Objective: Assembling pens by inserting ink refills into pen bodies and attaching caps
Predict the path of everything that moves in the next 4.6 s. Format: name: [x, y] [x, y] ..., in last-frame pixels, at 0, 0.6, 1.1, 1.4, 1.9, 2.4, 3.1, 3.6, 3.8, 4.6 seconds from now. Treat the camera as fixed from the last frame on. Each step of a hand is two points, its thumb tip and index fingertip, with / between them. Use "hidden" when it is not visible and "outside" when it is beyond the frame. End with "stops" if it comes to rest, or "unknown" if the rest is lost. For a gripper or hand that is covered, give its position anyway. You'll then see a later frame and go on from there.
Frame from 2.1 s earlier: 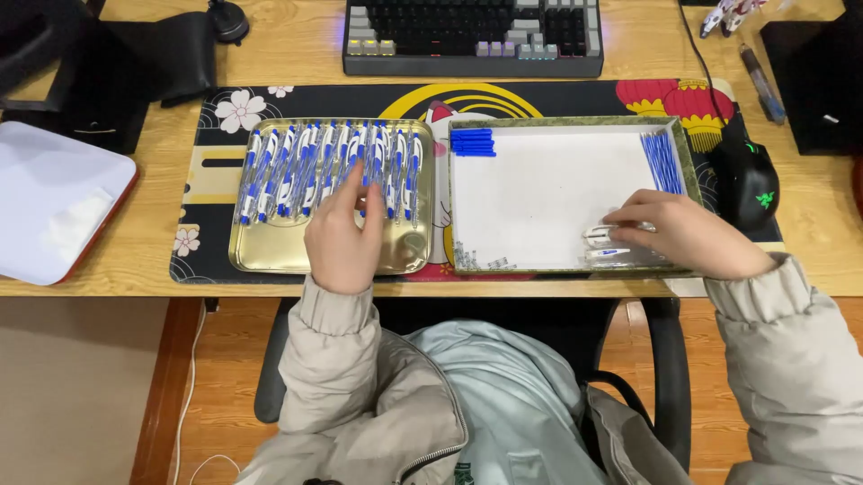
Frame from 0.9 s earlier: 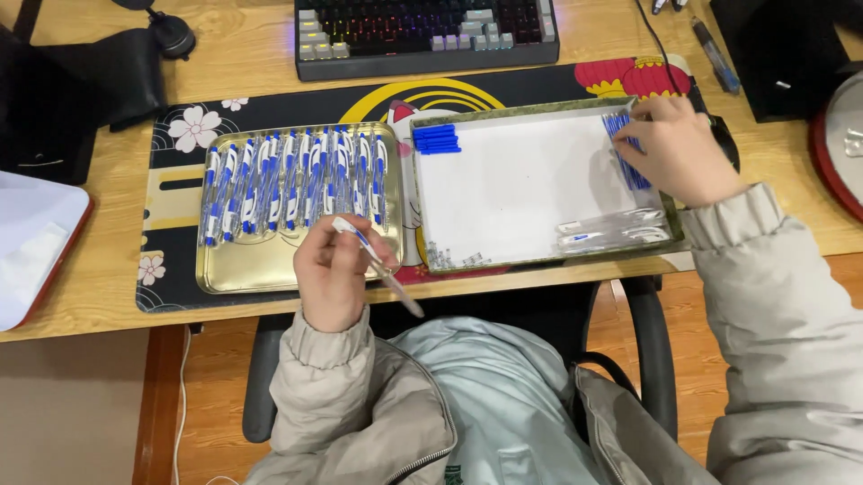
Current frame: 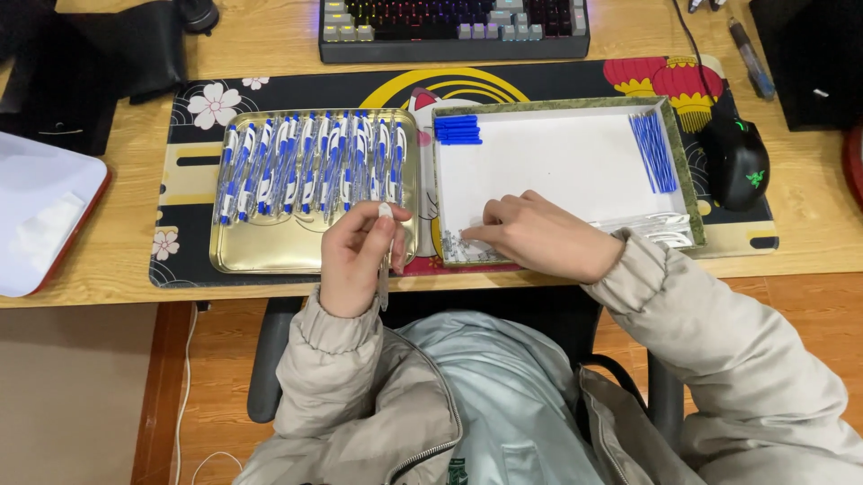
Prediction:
clear pen barrel with white clip: [384, 256] [383, 255] [385, 255] [385, 255] [402, 227] [433, 238] [435, 245] stops
left hand: [386, 218]/[405, 217] [386, 216]/[406, 216] [387, 217]/[407, 217] [389, 216]/[407, 217] [424, 228]/[427, 208] [454, 237]/[460, 216] [461, 242]/[463, 225] [460, 239]/[466, 221] [456, 239]/[463, 221] [454, 241]/[459, 223]
right hand: [489, 242]/[474, 239] [472, 242]/[469, 239] [479, 241]/[479, 237] [487, 233]/[491, 234] [476, 233]/[479, 225] [478, 231]/[465, 227] [475, 221]/[473, 224] [474, 225]/[471, 229] [501, 191]/[505, 186] [666, 145]/[660, 161]

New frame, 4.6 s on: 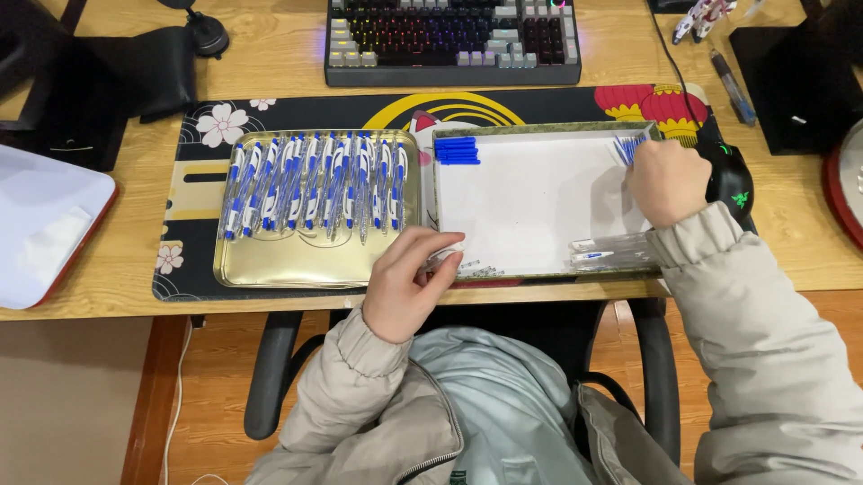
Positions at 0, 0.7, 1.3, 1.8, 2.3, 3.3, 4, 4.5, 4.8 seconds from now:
clear pen barrel with white clip: [434, 261] [432, 257] [440, 269] [451, 269] [442, 265] [466, 297] [482, 306] stops
thin blue ink refill: [631, 155] [532, 226] [518, 251] [501, 258] hidden hidden hidden hidden hidden
thin blue ink refill: [620, 154] [622, 180] stops
blue plastic pen cap: hidden hidden hidden hidden [457, 161] [523, 279] [540, 293] [539, 293] [535, 298]
left hand: [455, 256]/[461, 240] [456, 252]/[459, 240] [469, 263]/[470, 257] [478, 267]/[477, 254] [470, 262]/[468, 252] [498, 291]/[504, 280] [516, 306]/[521, 292] stops
right hand: [656, 168]/[651, 183] [548, 224]/[535, 221] [533, 248]/[519, 247] [495, 259]/[484, 255] [469, 164]/[469, 156] [532, 274]/[519, 272] [546, 290]/[538, 287] [533, 300]/[537, 255] [543, 300]/[550, 288]

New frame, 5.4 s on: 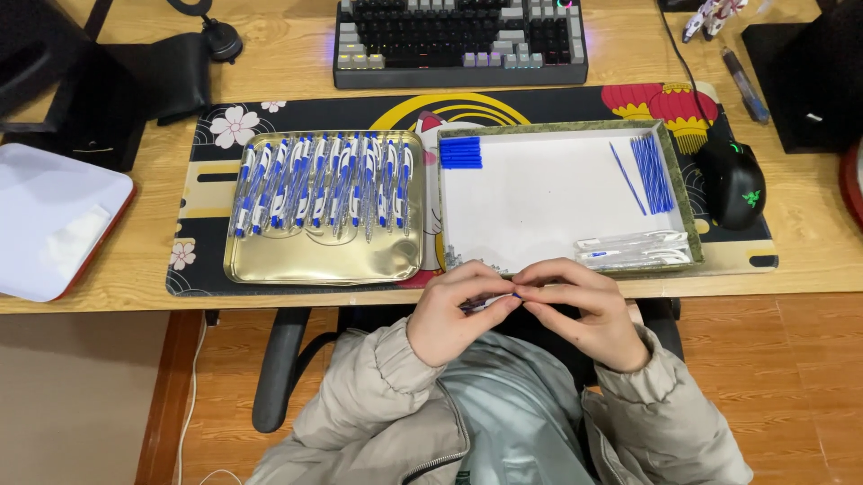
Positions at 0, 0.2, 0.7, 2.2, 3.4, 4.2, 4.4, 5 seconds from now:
clear pen barrel with white clip: [479, 303] [478, 302] [480, 295] [276, 175] hidden hidden hidden hidden
blue plastic pen cap: [516, 292] [516, 290] [513, 285] [279, 140] hidden hidden hidden hidden
left hand: [516, 300]/[517, 287] [516, 298]/[516, 286] [515, 295]/[515, 279] [285, 181]/[275, 159] [318, 171]/[307, 171] [327, 175]/[314, 159] [344, 187]/[337, 166] [358, 196]/[356, 180]
right hand: [524, 302]/[515, 293] [523, 301]/[513, 290] [535, 293]/[521, 270] [545, 284]/[528, 264] [586, 231]/[580, 209] [605, 247]/[597, 249] [601, 254]/[591, 243] [605, 235]/[598, 229]

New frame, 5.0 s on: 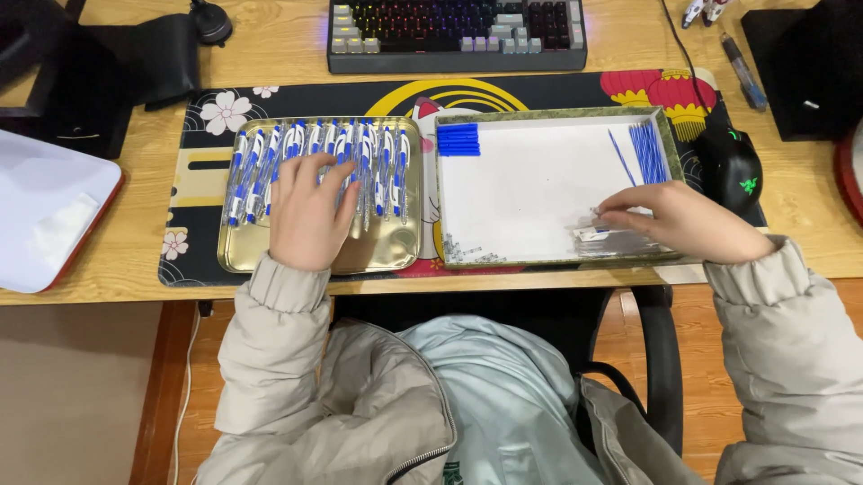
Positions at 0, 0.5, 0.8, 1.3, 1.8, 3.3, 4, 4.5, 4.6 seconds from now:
clear pen barrel with white clip: [623, 222] [483, 236] [458, 196] [453, 189] [401, 230] [489, 275] [471, 256] [466, 264] [467, 263]
thin blue ink refill: [623, 160] [623, 160] [623, 160] [623, 160] [623, 160] [623, 160] [618, 152] [564, 248] [567, 251]
small metal spring: hidden hidden hidden [476, 250] [523, 215] hidden hidden hidden hidden
left hand: [355, 183]/[352, 167] [470, 248]/[475, 213] [437, 225]/[440, 209] [423, 215]/[427, 198] [394, 218]/[393, 214] [509, 276]/[516, 260] [487, 259]/[496, 239] [496, 266]/[496, 254] [495, 263]/[495, 255]
right hand: [605, 223]/[597, 217] [526, 205]/[514, 203] [493, 218]/[480, 204] [475, 248]/[476, 246] [528, 227]/[532, 214] [595, 162]/[599, 153] [613, 166]/[622, 163] [555, 244]/[545, 237] [555, 248]/[543, 243]

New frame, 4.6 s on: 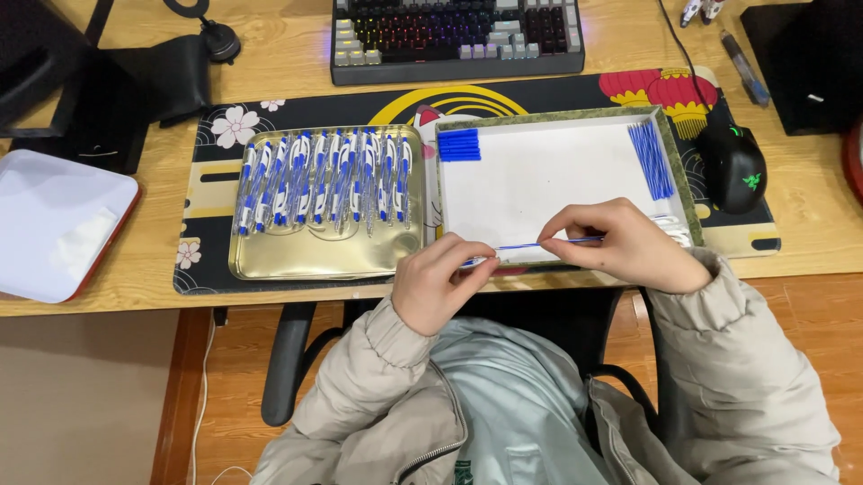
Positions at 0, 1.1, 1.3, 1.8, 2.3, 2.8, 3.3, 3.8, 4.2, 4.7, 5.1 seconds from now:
clear pen barrel with white clip: [467, 264] [465, 262] [461, 260] [462, 257] [462, 256] [458, 255] [455, 255] [439, 252] [450, 266] [463, 286] [472, 290]
blue plastic pen cap: hidden hidden hidden [457, 165] [455, 167] [451, 182] [447, 171] [508, 189] [494, 255] [513, 281] [518, 288]
left hand: [494, 263]/[494, 255] [492, 261]/[491, 247] [486, 259]/[487, 246] [483, 257]/[484, 245] [483, 258]/[484, 246] [480, 256]/[479, 245] [476, 254]/[476, 244] [465, 244]/[468, 229] [481, 258]/[484, 247] [494, 285]/[497, 274] [501, 292]/[503, 282]
right hand: [553, 247]/[541, 242] [484, 174]/[474, 153] [493, 179]/[481, 152] [495, 185]/[473, 153] [494, 191]/[465, 162] [461, 198]/[469, 193] [454, 191]/[454, 184] [515, 192]/[502, 176] [503, 257]/[491, 255] [510, 285]/[493, 281] [535, 294]/[532, 285]

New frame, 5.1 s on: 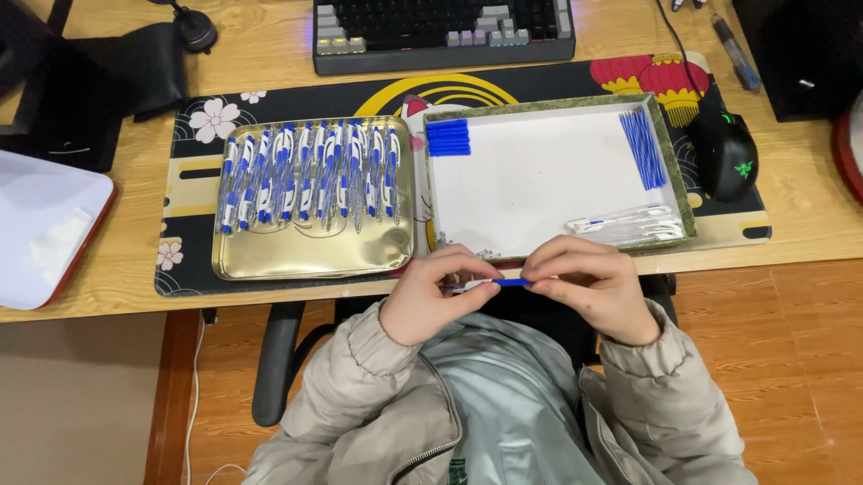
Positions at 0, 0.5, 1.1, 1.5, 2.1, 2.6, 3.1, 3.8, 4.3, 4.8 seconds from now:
clear pen barrel with white clip: [465, 286] [474, 291] [472, 292] [473, 288] [494, 279] [503, 281] [478, 260] [276, 170] stops
blue plastic pen cap: [512, 283] [511, 289] [508, 289] [513, 288] [520, 287] [531, 289] [511, 260] [282, 134] stops
left hand: [495, 287]/[497, 276] [505, 292]/[509, 279] [505, 293]/[510, 279] [505, 294]/[507, 276] [494, 281]/[498, 271] [505, 286]/[505, 272] [483, 264]/[485, 249] [281, 177]/[273, 175] [285, 190]/[279, 171] [301, 194]/[293, 181]
right hand: [530, 288]/[527, 279] [519, 292]/[519, 288] [513, 293]/[508, 291] [518, 290]/[508, 288] [527, 290]/[518, 287] [543, 288]/[520, 283] [566, 278]/[547, 263] [567, 279]/[548, 273] [566, 284]/[546, 280] [564, 284]/[544, 280]

